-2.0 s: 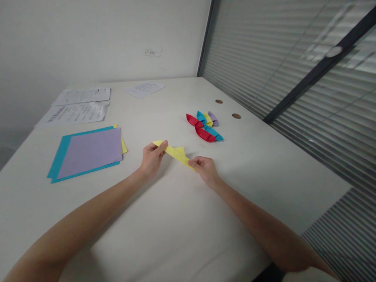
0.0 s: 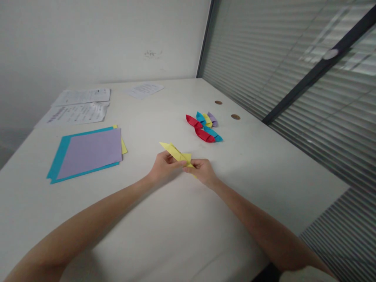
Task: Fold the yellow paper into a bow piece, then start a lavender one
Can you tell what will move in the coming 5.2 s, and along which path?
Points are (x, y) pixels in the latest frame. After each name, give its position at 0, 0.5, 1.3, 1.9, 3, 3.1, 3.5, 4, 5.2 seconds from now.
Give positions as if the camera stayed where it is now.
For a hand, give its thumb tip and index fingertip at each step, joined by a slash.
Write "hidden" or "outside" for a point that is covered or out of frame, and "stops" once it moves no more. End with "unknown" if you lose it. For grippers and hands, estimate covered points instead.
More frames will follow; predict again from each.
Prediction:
folded yellow paper: (179, 156) (171, 149) (172, 151) (170, 152) (167, 154) (166, 154) (168, 154) (165, 153) (165, 154)
left hand: (187, 164)/(182, 159) (179, 150)/(178, 152) (185, 159)/(185, 158) (187, 160)/(186, 159) (186, 162)/(181, 159) (187, 162)/(181, 159) (187, 164)/(183, 161) stops
right hand: (181, 169)/(189, 173) (187, 168)/(183, 157) (191, 166)/(187, 166) (191, 160)/(189, 161) (192, 155)/(189, 165) (187, 160)/(188, 166) (186, 163)/(189, 167) (190, 165)/(183, 162) (187, 163)/(187, 167)

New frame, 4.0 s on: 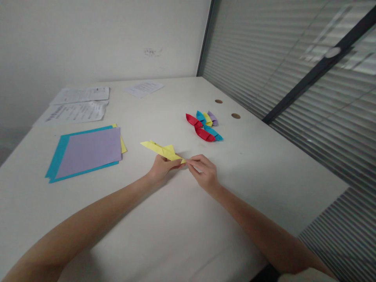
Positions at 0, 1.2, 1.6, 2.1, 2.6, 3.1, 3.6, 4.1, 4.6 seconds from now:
folded yellow paper: (165, 152) (164, 153) (167, 151) (167, 152) (168, 149) (170, 169) (175, 175) (172, 177) (171, 177)
left hand: (185, 161)/(183, 160) (186, 162)/(183, 163) (186, 160)/(185, 162) (187, 163)/(184, 165) (186, 160)/(184, 155) (185, 154)/(185, 157) (191, 163)/(189, 172) (188, 165)/(190, 168) (187, 164)/(187, 172)
right hand: (189, 164)/(183, 161) (187, 162)/(187, 166) (187, 161)/(187, 165) (187, 161)/(187, 165) (188, 160)/(189, 164) (193, 157)/(186, 161) (187, 161)/(189, 163) (192, 165)/(186, 165) (191, 170)/(187, 170)

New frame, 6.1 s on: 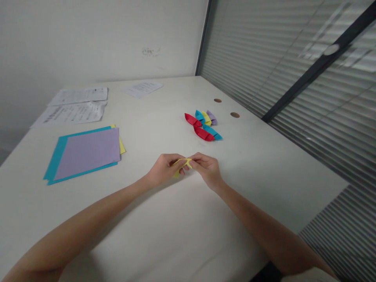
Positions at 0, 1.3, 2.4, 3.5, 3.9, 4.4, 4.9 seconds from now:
folded yellow paper: (177, 172) (173, 178) (170, 178) (169, 174) stops
right hand: (189, 162)/(188, 162) (189, 159)/(188, 159) (190, 164)/(186, 161) (185, 158)/(182, 156) (184, 158)/(183, 151) (184, 157)/(186, 159) (186, 154)/(186, 157)

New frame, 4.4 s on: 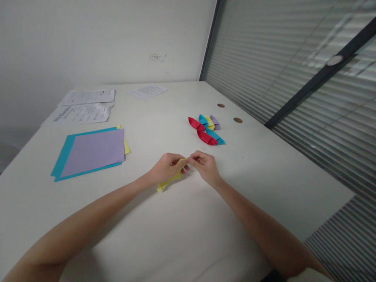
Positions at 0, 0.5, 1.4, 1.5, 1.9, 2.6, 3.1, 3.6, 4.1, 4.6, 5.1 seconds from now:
folded yellow paper: (173, 178) (172, 176) (174, 176) (175, 174) (180, 155) (181, 151) (182, 151) (181, 149) (173, 145) (176, 146) (176, 148)
left hand: (189, 161)/(188, 169) (188, 162)/(188, 168) (190, 159)/(189, 168) (188, 156)/(189, 164) (171, 143)/(172, 144) (172, 146)/(168, 150) (173, 147)/(170, 151) (171, 145)/(169, 149) (165, 145)/(160, 146) (169, 147)/(165, 147) (164, 146)/(167, 147)
right hand: (187, 159)/(189, 161) (189, 156)/(188, 159) (187, 157)/(188, 157) (189, 155)/(189, 153) (187, 161)/(186, 152) (191, 156)/(189, 151) (191, 157)/(188, 152) (192, 156)/(192, 144) (188, 148)/(186, 141) (190, 146)/(188, 144) (187, 148)/(188, 139)

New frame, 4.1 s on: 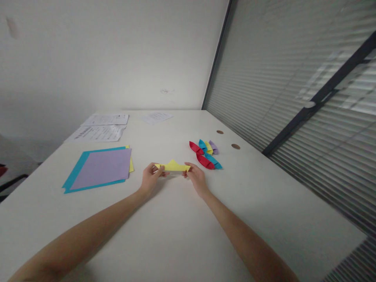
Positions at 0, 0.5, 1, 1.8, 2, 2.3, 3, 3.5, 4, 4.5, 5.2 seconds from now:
folded yellow paper: (173, 167) (175, 168) (175, 170) (175, 161) (174, 162) (168, 165) (154, 179) (153, 181) (151, 182) (161, 159) (162, 161)
left hand: (166, 167)/(162, 168) (169, 169)/(165, 168) (165, 168)/(167, 169) (163, 160)/(165, 157) (167, 165)/(169, 156) (166, 167)/(170, 159) (166, 166)/(166, 167) (168, 169)/(169, 171) (167, 167)/(168, 168) (159, 160)/(163, 158) (158, 162)/(165, 159)
right hand: (186, 171)/(184, 164) (187, 169)/(186, 167) (185, 171)/(186, 163) (184, 163)/(184, 155) (171, 167)/(166, 152) (165, 165)/(161, 155) (167, 158)/(166, 162) (166, 158)/(169, 162) (166, 164)/(168, 164) (166, 157)/(167, 158) (162, 160)/(164, 161)

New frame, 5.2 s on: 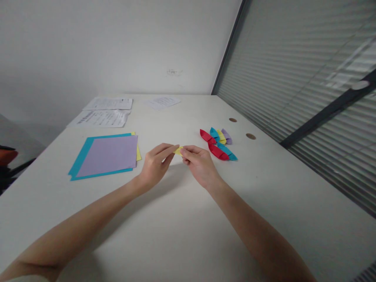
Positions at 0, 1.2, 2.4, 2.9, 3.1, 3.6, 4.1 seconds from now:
folded yellow paper: (178, 151) (173, 164) (175, 162) (176, 162) (176, 163) (176, 161) (173, 168)
left hand: (173, 151)/(181, 148) (180, 150)/(182, 154) stops
right hand: (179, 149)/(180, 150) (181, 148)/(183, 153) (182, 148)/(183, 150) (181, 149)/(183, 150) (181, 150)/(182, 149) (184, 148)/(184, 152) (186, 146)/(184, 151)

